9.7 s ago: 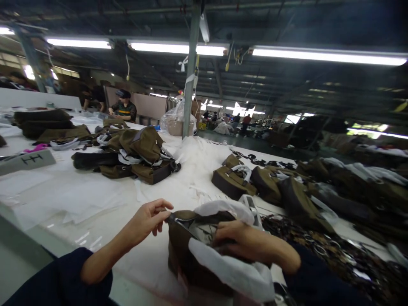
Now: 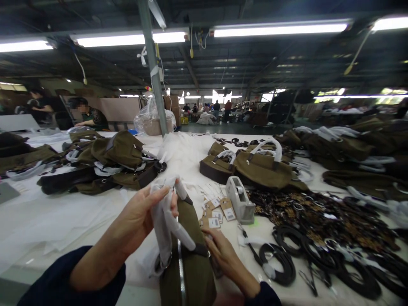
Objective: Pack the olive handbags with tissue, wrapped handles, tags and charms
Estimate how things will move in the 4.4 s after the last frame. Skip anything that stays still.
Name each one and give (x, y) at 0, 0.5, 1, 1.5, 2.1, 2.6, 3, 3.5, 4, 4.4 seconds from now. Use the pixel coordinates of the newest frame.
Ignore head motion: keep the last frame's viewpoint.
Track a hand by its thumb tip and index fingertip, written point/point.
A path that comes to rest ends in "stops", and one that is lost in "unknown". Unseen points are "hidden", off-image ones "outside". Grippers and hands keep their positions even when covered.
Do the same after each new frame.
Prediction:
olive handbag with white-wrapped handles: (186, 255) (175, 215) (175, 213) (167, 212) (137, 238) (140, 232) (138, 235) (135, 236) (137, 240) (135, 241)
left hand: (167, 190)/(171, 198) (174, 183)/(176, 169) (157, 171)/(155, 163) (151, 159)/(154, 160) (158, 168)/(164, 161) (136, 197)/(140, 192) (127, 200)/(135, 213) (122, 177)/(126, 175) (141, 187)/(150, 194) (135, 183)/(143, 186)
right hand: (206, 240)/(200, 231) (221, 239)/(215, 236) (191, 183)/(193, 178) (189, 172)/(186, 168) (169, 186)/(167, 182) (159, 187)/(162, 188) (161, 179)/(170, 191) (156, 186)/(159, 184) (158, 179)/(159, 178) (149, 185)/(153, 180)

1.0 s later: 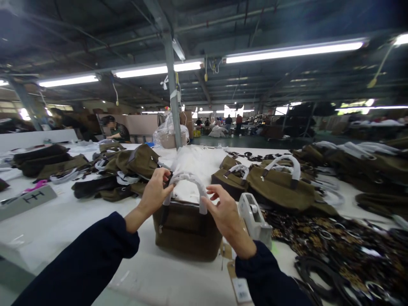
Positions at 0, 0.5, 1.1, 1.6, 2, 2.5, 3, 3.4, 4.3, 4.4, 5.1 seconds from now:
olive handbag with white-wrapped handles: (188, 228) (181, 225) (154, 249) (157, 243) (156, 245) (153, 246) (154, 250) (153, 251) (161, 244) (161, 241) (140, 230)
left hand: (174, 184)/(172, 177) (170, 173)/(172, 174) (175, 183)/(180, 175) (155, 208)/(159, 204) (148, 211)/(154, 224) (146, 189)/(149, 187) (161, 199)/(167, 207) (157, 195)/(162, 199) (158, 203)/(163, 203) (164, 191)/(167, 196) (149, 181)/(145, 184)
right hand: (204, 199)/(207, 193) (203, 188)/(200, 183) (184, 200)/(183, 196) (175, 200)/(178, 201) (178, 193)/(185, 205) (173, 199)/(176, 198) (175, 192)/(175, 192) (167, 197)/(171, 193) (168, 193)/(177, 189) (168, 190)/(175, 186) outside/(208, 272)

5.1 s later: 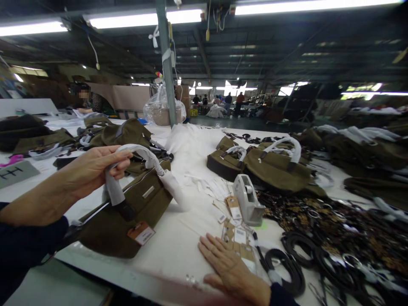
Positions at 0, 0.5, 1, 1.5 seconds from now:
olive handbag with white-wrapped handles: (124, 212) (119, 217) (127, 221) (138, 202)
left hand: (133, 157)/(129, 161) (124, 155)/(115, 162) (139, 169)/(131, 180) (138, 173)/(136, 185)
right hand: (208, 282)/(200, 247) (209, 256)/(204, 249) (207, 187)/(207, 188) (196, 180)/(198, 176)

